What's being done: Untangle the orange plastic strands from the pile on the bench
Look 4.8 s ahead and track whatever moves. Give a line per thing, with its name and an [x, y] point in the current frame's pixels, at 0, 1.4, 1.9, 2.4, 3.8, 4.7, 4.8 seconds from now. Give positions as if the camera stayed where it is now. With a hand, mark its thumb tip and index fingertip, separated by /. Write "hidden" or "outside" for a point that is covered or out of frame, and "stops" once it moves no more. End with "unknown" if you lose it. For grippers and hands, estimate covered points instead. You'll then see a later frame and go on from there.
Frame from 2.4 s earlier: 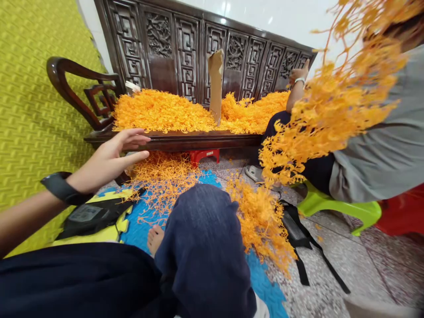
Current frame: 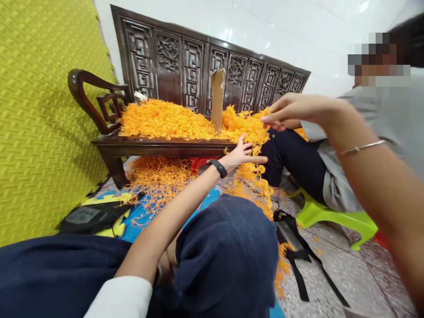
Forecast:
bunch of orange plastic strands: [253, 181] [270, 138] [268, 120] [266, 98] hidden [149, 140] [150, 160]
left hand: [265, 162]/[256, 140] [262, 171]/[260, 158] [254, 201]/[256, 184] [265, 196]/[271, 191] unknown

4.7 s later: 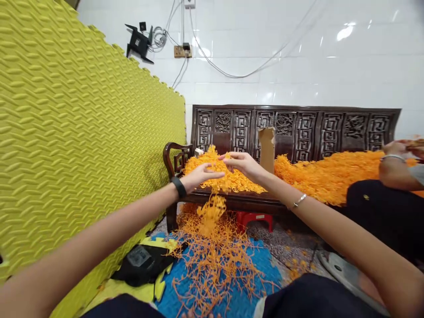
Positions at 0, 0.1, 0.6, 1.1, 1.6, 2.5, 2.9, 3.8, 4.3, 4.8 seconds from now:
bunch of orange plastic strands: [212, 199] [211, 220] [199, 258] [182, 255] [171, 261] [175, 260] [174, 263] [172, 263] [177, 262] [173, 266]
left hand: [225, 173]/[220, 164] [226, 177]/[225, 176] [219, 220]/[208, 230] [198, 226]/[192, 233] [197, 228]/[191, 236] [206, 228]/[205, 242] [205, 238]/[201, 254] [198, 237]/[195, 249] [203, 231]/[199, 245] [205, 234]/[203, 244]
right hand: [225, 162]/[222, 161] [224, 172]/[221, 169] [219, 224]/[225, 222] [227, 217]/[226, 216] unknown

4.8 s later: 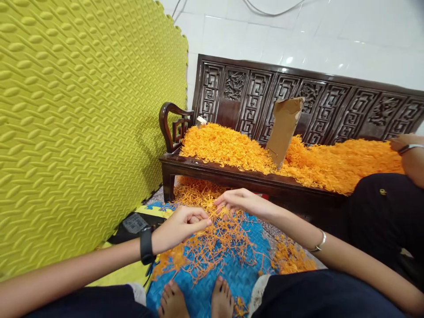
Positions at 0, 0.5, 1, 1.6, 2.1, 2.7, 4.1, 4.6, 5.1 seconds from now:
bunch of orange plastic strands: [174, 256] [169, 259] [167, 251] [168, 252] [164, 261] [164, 257] [200, 238] [168, 256] [177, 259]
left hand: [214, 222]/[208, 230] [211, 232]/[204, 242] [205, 223]/[198, 234] [209, 229]/[201, 239] [210, 225]/[200, 238] [208, 224]/[199, 235] [213, 216]/[215, 205] [207, 227]/[204, 241] [205, 212]/[209, 215]
right hand: [223, 196]/[215, 206] [232, 228]/[237, 230] [238, 172]/[233, 170] [220, 207]/[208, 200] [232, 186]/[233, 192] [245, 156]/[247, 148] [210, 219]/[213, 220] [241, 243]/[248, 239] [237, 169]/[234, 166]

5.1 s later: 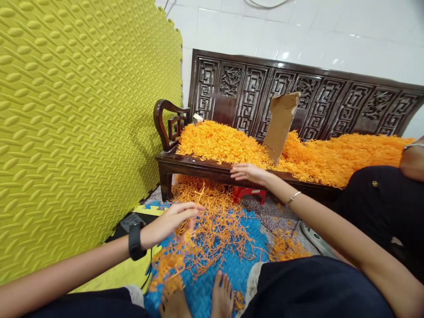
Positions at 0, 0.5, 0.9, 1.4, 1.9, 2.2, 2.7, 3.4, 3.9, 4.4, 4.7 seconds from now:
bunch of orange plastic strands: [174, 258] [197, 243] [197, 232] [192, 241] [165, 242] [177, 245] [198, 230] [183, 248] [176, 264] [223, 257] [175, 224]
left hand: [201, 209]/[205, 213] [206, 206]/[207, 191] [205, 206]/[202, 196] [217, 243]/[201, 249] [199, 221]/[187, 230] [198, 209]/[194, 219] [205, 205]/[209, 195] [209, 204]/[214, 206] [220, 242]/[225, 245] [230, 260]/[233, 265] [201, 212]/[202, 216]
right hand: [233, 165]/[230, 163] [211, 214]/[210, 218] [206, 211]/[204, 208] [217, 248]/[224, 251] [227, 219]/[229, 216] [231, 146]/[229, 146] [213, 213]/[213, 219] [201, 220]/[209, 228] [234, 256]/[246, 260] [258, 275]/[262, 286] [246, 254]/[251, 258]

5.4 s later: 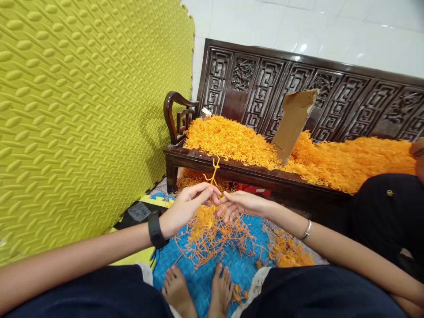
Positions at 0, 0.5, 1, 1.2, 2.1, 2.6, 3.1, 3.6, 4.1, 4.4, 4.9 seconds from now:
bunch of orange plastic strands: [204, 216] [219, 190] [205, 187] [205, 180] [192, 193] [201, 194] [209, 205] [214, 215] [216, 209] [218, 209] [212, 215]
left hand: [215, 189]/[223, 195] [228, 207]/[241, 205] [226, 197]/[232, 197] [220, 195]/[223, 197] [194, 205]/[190, 202] [195, 205]/[185, 211] [204, 214]/[202, 212] [201, 225]/[207, 224] [203, 218]/[194, 222] [209, 215]/[199, 223] [204, 216]/[190, 221]
right hand: [224, 195]/[216, 206] [226, 194]/[226, 186] [223, 198]/[226, 183] [222, 199]/[225, 188] [245, 209]/[248, 206] [256, 139]/[254, 134] [228, 181]/[219, 189] [242, 179]/[238, 185] [255, 174]/[256, 182] [261, 169]/[261, 175] [292, 152]/[291, 154]

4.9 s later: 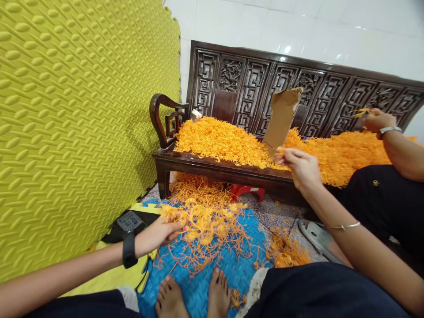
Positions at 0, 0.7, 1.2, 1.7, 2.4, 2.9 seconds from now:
right hand: [280, 150]/[279, 152] [242, 168]/[238, 168] [239, 224]/[230, 220] [243, 185]/[245, 196] [249, 217]/[250, 217] [236, 173]/[225, 179]

